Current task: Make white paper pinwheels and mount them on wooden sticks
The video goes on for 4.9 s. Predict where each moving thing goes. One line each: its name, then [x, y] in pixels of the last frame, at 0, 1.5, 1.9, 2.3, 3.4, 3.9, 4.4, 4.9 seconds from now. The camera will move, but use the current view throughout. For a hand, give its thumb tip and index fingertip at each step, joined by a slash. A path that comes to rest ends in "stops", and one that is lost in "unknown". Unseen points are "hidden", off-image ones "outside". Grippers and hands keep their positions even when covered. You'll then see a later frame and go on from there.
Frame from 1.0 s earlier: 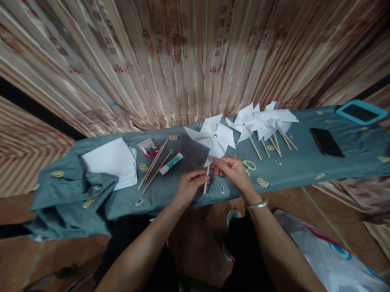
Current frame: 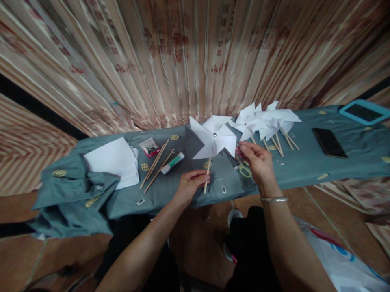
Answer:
white paper pinwheel on a wooden stick: [214, 138] [216, 136] [224, 132] [247, 115] [243, 126] [242, 130] stops
left hand: [213, 176]/[209, 173] [216, 175]/[212, 172] [223, 174]/[219, 170] [221, 180]/[218, 173] [224, 181]/[223, 176] [215, 174]/[224, 186] [199, 188]/[200, 176] [201, 203]/[193, 178]
right hand: [239, 147]/[240, 144] [211, 165]/[212, 165] [217, 162]/[218, 163] [244, 138]/[249, 143] unknown

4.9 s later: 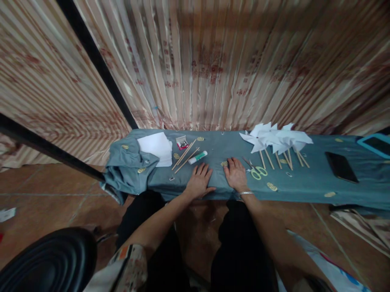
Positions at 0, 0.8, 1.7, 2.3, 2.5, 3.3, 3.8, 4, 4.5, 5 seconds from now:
green and white glue stick: [198, 157] [198, 157] [190, 149] stops
left hand: [216, 189]/[212, 170] [212, 181]/[209, 171] [203, 169]/[200, 159] [198, 169]/[198, 159] [197, 169]/[198, 159] [196, 169]/[198, 158] [202, 179]/[205, 170] [202, 181]/[205, 174] [209, 192]/[212, 186] [209, 191]/[211, 187]
right hand: [225, 166]/[228, 160] [225, 165]/[227, 159] [224, 161]/[222, 156] [214, 150]/[211, 149] [212, 150]/[210, 152] [210, 198]/[206, 204] [198, 210]/[191, 217] unknown

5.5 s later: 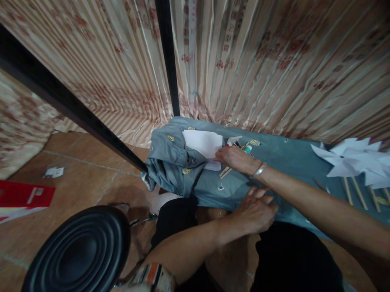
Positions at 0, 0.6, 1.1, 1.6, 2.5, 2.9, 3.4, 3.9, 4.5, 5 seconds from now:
square white paper sheet: [204, 144] [235, 121] [335, 160] [299, 187] [290, 178] [288, 177] [286, 177] stops
left hand: [275, 217]/[274, 212] [279, 218]/[279, 211] [279, 205]/[285, 195] [277, 199]/[279, 198] [280, 212]/[288, 195] [278, 214]/[283, 193] [277, 214]/[283, 193] [276, 215]/[281, 193] [277, 215]/[280, 192] [274, 214]/[275, 191]
right hand: [216, 160]/[220, 161] [260, 117]/[256, 116] [340, 181]/[335, 173] [306, 214]/[300, 204] [302, 183]/[295, 178] [303, 184]/[296, 176] [296, 184]/[288, 176] stops

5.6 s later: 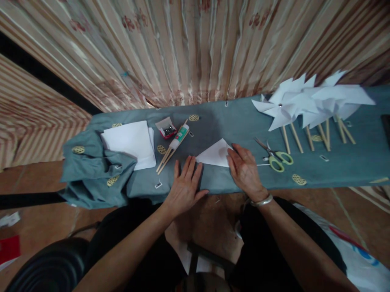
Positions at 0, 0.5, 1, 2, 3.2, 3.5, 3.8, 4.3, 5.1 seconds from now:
left hand: [210, 191]/[204, 165] [222, 192]/[215, 165] [221, 191]/[216, 164] [220, 190]/[217, 165] [206, 178]/[201, 163] [220, 181]/[221, 164] [218, 182]/[215, 164] [203, 175]/[202, 163] [221, 172]/[222, 158]
right hand: [229, 159]/[227, 150] [232, 158]/[228, 149] [223, 179]/[217, 163] [231, 176]/[227, 166] [262, 174]/[257, 162] [227, 173]/[220, 161] [226, 173]/[221, 164] [251, 176]/[245, 170] [244, 158]/[242, 147]

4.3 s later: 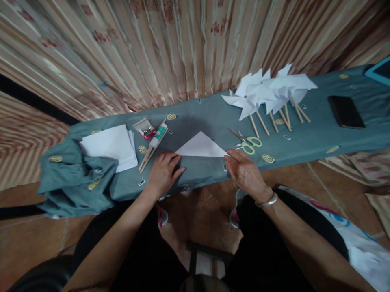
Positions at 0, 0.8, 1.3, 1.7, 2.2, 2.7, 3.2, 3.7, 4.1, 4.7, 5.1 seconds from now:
square white paper sheet: [201, 146] [202, 145] [203, 152] [192, 142] [193, 150] [197, 155] [194, 160] [194, 161] [200, 151] [199, 149] [189, 153]
left hand: [183, 168]/[182, 157] [200, 163]/[199, 150] [195, 163]/[195, 148] [186, 150]/[191, 146] [192, 154]/[195, 157] [197, 158]/[199, 160] [193, 155]/[194, 156] [194, 157]/[195, 156] [202, 171]/[193, 143] [201, 165]/[192, 144] [175, 147]/[184, 145]
right hand: [225, 162]/[222, 158] [218, 147]/[216, 137] [213, 141]/[211, 143] [212, 136]/[208, 140] [212, 137]/[207, 140] [210, 146]/[207, 144] [206, 153]/[205, 150] [204, 154]/[204, 151] [207, 146]/[207, 146] [208, 145]/[207, 141] [209, 158]/[198, 152]

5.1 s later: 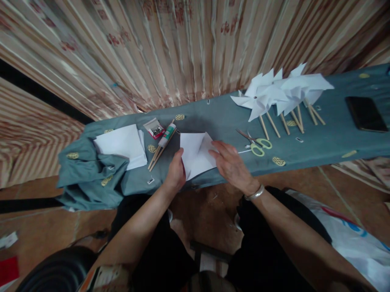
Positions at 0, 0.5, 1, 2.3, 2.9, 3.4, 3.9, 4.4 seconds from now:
square white paper sheet: [197, 153] [205, 153] [209, 159] [209, 154] stops
left hand: [184, 147]/[192, 146] [191, 151]/[185, 139] [189, 168]/[205, 165] [210, 173]/[216, 160] [216, 179]/[216, 160] stops
right hand: [217, 159]/[206, 153] [207, 171]/[198, 166] [217, 179]/[208, 172] [218, 154]/[218, 151] stops

